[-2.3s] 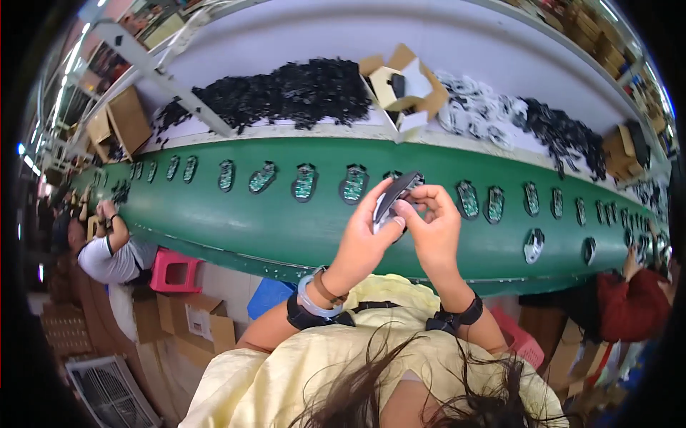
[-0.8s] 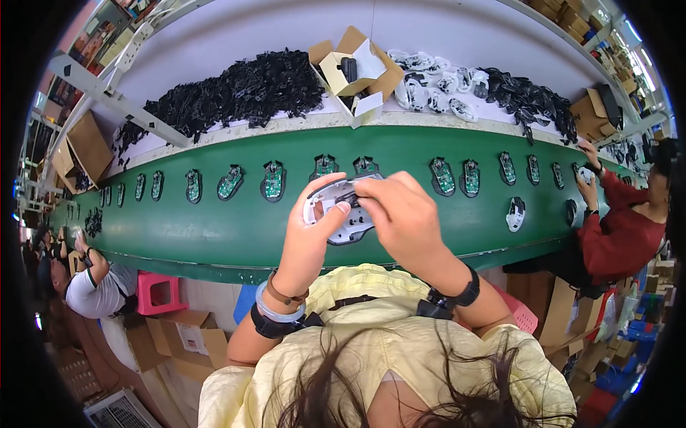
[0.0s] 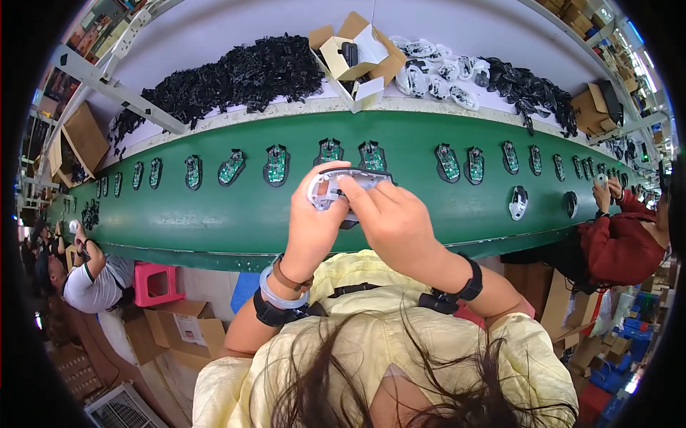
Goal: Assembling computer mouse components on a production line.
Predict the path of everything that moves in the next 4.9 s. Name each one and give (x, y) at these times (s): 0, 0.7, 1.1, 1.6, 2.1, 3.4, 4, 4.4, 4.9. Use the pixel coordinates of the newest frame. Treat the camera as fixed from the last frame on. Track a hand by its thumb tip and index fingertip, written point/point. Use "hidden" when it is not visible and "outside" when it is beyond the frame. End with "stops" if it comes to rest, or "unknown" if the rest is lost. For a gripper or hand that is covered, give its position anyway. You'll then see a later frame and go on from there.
white and black mouse top shell: (345, 190) (342, 200) (331, 190) (382, 199) (401, 216) (494, 207) stops
left hand: (345, 201)/(349, 167) (345, 207)/(349, 183) (320, 200)/(321, 170) (372, 230)/(335, 168) (369, 235)/(364, 194) (323, 251)/(314, 211) (329, 265)/(317, 236) (321, 261)/(316, 239) (335, 267)/(323, 235)
right hand: (367, 213)/(353, 182) (356, 225)/(334, 204) (377, 235)/(378, 204) (400, 195)/(381, 173) (405, 214)/(402, 199) (395, 196)/(392, 190) (508, 119)/(510, 111) (501, 106)/(504, 99) (502, 115)/(500, 108)

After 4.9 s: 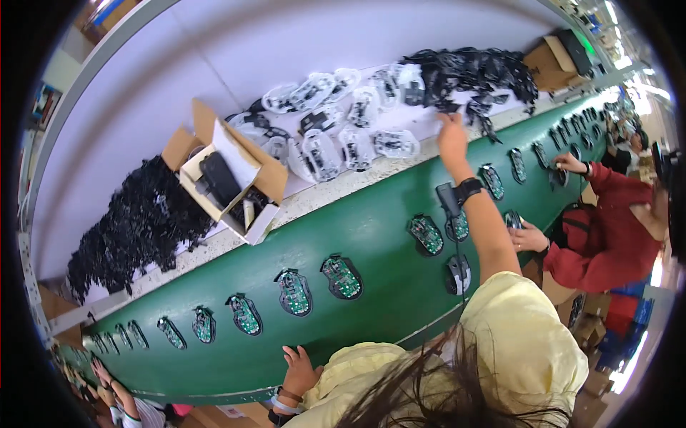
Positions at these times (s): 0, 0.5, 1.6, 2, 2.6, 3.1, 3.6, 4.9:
white and black mouse top shell: (394, 142) (394, 142) (298, 309) (269, 310) (271, 318) (265, 323) (283, 362) (295, 371)
black mouse side panel: (446, 108) (395, 127) (316, 427) outside (294, 427) (279, 416) outside outside
left hand: (322, 371)/(296, 348) (310, 363)/(299, 342) outside/(299, 409) (304, 427)/(271, 407) outside/(259, 416) outside/(253, 414) outside outside/(269, 414)
right hand: (445, 127)/(439, 117) (392, 163)/(394, 155) (351, 423)/outside outside outside/(306, 421) (301, 413)/(304, 384) outside/(278, 412) outside/(316, 426)

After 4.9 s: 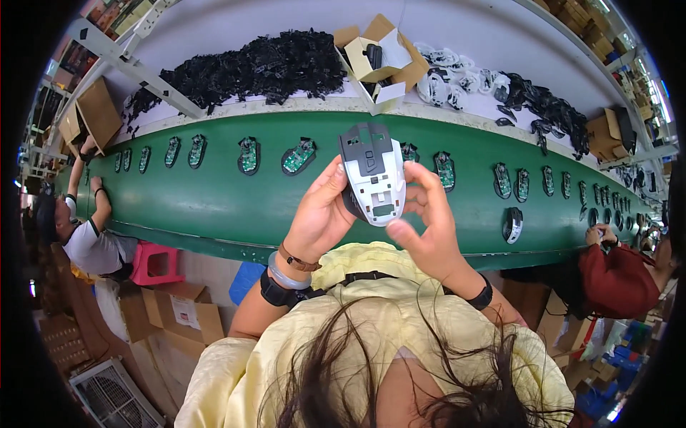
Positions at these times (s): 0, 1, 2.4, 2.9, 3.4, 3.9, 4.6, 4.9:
white and black mouse top shell: (373, 174) (404, 178) (494, 213) stops
white and black mouse top shell: (456, 96) (456, 96) (456, 96) (456, 96) (451, 96) (417, 142) (356, 187) (357, 187)
black mouse side panel: (350, 200) (382, 193) hidden hidden hidden hidden hidden hidden
black mouse side panel: (505, 122) (505, 122) (505, 122) (502, 124) (467, 103) (431, 129) (419, 191) (394, 222)
left hand: (340, 166)/(364, 148) (379, 188)/(373, 160) (310, 258)/(310, 234) (303, 263)/(313, 242) (307, 268)/(314, 250) (356, 171)/(388, 191) (338, 170)/(348, 154) (350, 181)/(350, 155)
right hand: (385, 222)/(407, 164) (410, 199)/(421, 175) (430, 187)/(432, 173) (495, 128)/(503, 125) (453, 110)/(464, 108) (417, 152)/(426, 133) (420, 199)/(424, 175) (401, 210)/(402, 188)

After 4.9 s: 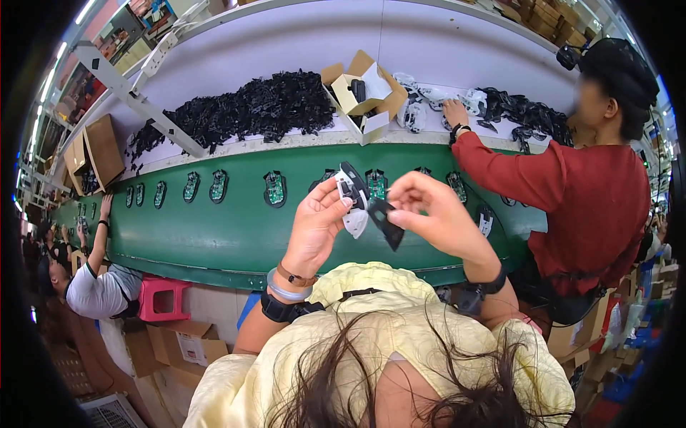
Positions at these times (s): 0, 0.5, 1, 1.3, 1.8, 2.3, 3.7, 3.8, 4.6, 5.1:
white and black mouse top shell: (353, 198) (357, 193) (360, 188) (364, 192) (362, 201) (375, 198) (459, 205) stops
white and black mouse top shell: (414, 117) (414, 117) (414, 117) (414, 117) (414, 117) (414, 117) (414, 117) (414, 117) (416, 136) (343, 185)
black mouse side panel: (386, 223) (362, 199) (354, 200) (360, 208) (349, 220) (359, 213) hidden hidden hidden hidden
left hand: (347, 199)/(346, 177) (353, 200)/(351, 177) (343, 197)/(343, 178) (337, 187)/(332, 163) (335, 179)/(353, 155) (349, 171)/(374, 151) (309, 272)/(301, 256) (307, 271)/(299, 255) (372, 187)/(366, 174) (348, 204)/(344, 196)
right hand: (393, 217)/(392, 198) (368, 189)/(370, 176) (357, 210)/(375, 175) (359, 220)/(363, 183) (353, 236)/(377, 183) (369, 237)/(396, 174) (417, 148)/(426, 132) (411, 144)/(419, 125) (426, 135)/(425, 130) (496, 135)/(499, 126)

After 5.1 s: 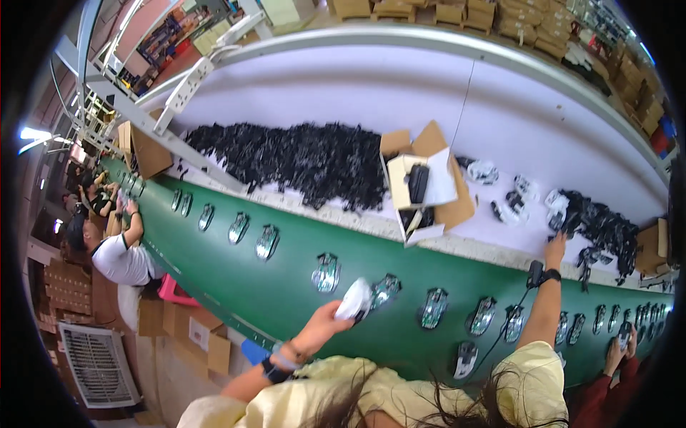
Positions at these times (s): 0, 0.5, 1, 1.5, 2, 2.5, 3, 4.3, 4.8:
white and black mouse top shell: (355, 301) (341, 319) (367, 349) (351, 312) (367, 309) (380, 307) (383, 320) (390, 342) (420, 339)
black mouse side panel: (542, 235) (536, 232) (431, 321) (387, 321) (372, 315) (383, 311) (377, 330) (365, 350) (403, 344)
left hand: (354, 322)/(355, 307) (336, 318)/(340, 309) (345, 318)/(363, 323) (350, 313)/(351, 293) (370, 327)/(370, 300) (383, 329)/(379, 297) (365, 328)/(359, 290) (379, 284)/(415, 301) (391, 307)/(397, 298)
right hand: (553, 240)/(559, 230) (535, 236)/(536, 240) (417, 326)/(431, 329) (396, 326)/(394, 324) (382, 318)/(388, 305) (390, 314)/(400, 302) (376, 340)/(390, 301) (414, 354)/(404, 342) (440, 346)/(425, 343)

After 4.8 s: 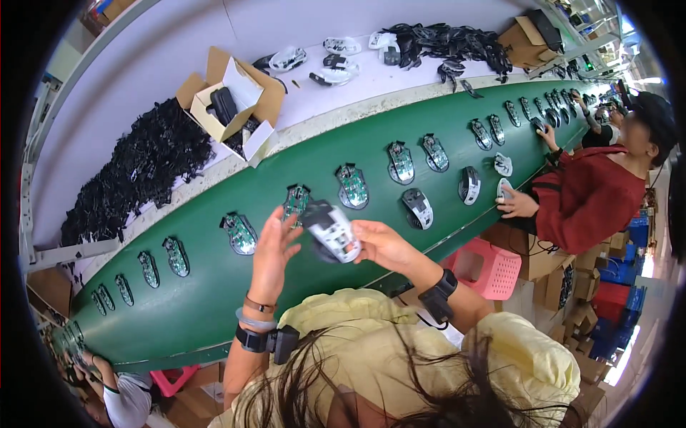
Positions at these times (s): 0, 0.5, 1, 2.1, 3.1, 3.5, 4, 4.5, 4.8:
white and black mouse top shell: (331, 231) (365, 235) stops
white and black mouse top shell: (330, 77) (330, 77) (330, 77) (303, 157) (250, 242) (258, 241) (252, 267) (257, 277) (258, 288)
black mouse side panel: hidden hidden (416, 54) (296, 128) (262, 250) (261, 248) (250, 288) (251, 303) (252, 312)
left hand: (275, 221)/(283, 209) (283, 263)/(281, 253) (281, 268)/(275, 258) (285, 198)/(291, 184) (259, 260)/(251, 234) (257, 265)/(249, 236) (198, 260)/(226, 243) (212, 239)/(236, 242) (216, 244)/(236, 247)
right hand: (357, 225)/(343, 232) (374, 231)/(382, 225) (415, 70)/(417, 60) (318, 157)/(319, 123) (262, 242)/(252, 225) (265, 258)/(265, 221) (261, 299)/(260, 242) (281, 312)/(275, 247) (279, 336)/(271, 256)

